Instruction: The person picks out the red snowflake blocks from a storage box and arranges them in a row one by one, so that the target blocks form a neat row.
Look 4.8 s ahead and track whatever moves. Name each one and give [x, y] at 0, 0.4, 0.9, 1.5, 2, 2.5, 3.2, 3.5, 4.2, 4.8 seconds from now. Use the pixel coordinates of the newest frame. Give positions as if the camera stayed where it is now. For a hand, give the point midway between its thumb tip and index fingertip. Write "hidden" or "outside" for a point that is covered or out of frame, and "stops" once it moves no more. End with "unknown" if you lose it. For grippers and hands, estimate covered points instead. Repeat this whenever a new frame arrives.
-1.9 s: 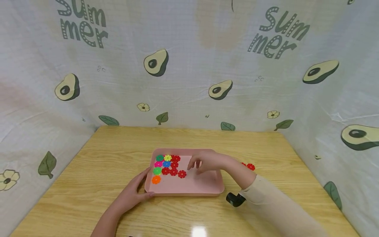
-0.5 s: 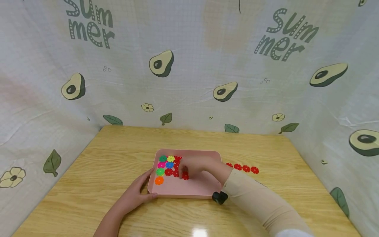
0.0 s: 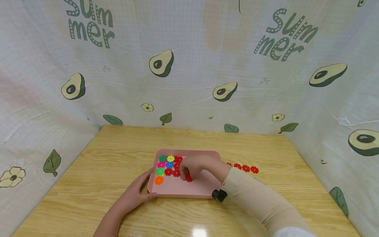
red snowflake block: [189, 178] [191, 179] [198, 178] [217, 176] [239, 173] [251, 171] [263, 166] [264, 168] stops
right hand: [188, 183] [190, 182] [196, 180] [216, 177] [237, 174] [252, 171] [263, 166] [267, 169] [265, 170] [264, 171]

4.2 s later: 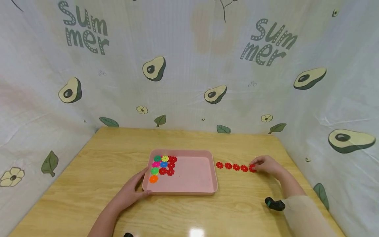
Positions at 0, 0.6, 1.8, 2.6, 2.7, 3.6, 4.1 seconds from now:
right hand: [254, 169] [253, 170] [237, 160] [198, 157] [194, 157] [173, 164] [171, 171]

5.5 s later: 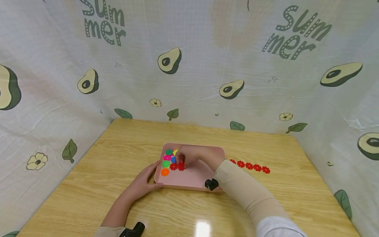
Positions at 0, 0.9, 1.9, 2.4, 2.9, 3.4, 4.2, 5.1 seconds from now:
red snowflake block: [181, 167] [194, 169] [223, 171] [237, 173] [252, 176] [264, 178] [278, 173] [276, 171]
right hand: [181, 169] [194, 171] [223, 171] [238, 174] [254, 179] [266, 181] [279, 176] [278, 172]

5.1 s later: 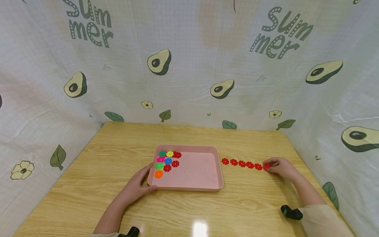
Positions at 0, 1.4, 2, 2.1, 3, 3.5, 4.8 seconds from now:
right hand: [269, 168] [232, 165] [205, 168] [201, 169] [178, 165] [169, 167] [167, 171]

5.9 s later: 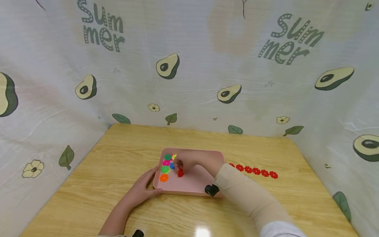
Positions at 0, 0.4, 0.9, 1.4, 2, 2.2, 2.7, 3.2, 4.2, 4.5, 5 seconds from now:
red snowflake block: [181, 173] [190, 175] [203, 179] [215, 179] [238, 179] [245, 180] [262, 176] [272, 177] [283, 175] stops
right hand: [180, 175] [192, 176] [204, 180] [216, 181] [237, 182] [244, 182] [262, 178] [272, 179] [284, 174] stops

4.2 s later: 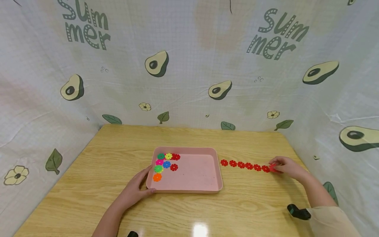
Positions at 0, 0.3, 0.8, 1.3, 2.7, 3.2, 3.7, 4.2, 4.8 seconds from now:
right hand: [275, 168] [277, 168] [277, 169] [276, 170] [267, 166] [252, 165] [234, 162] [213, 161] [193, 163]

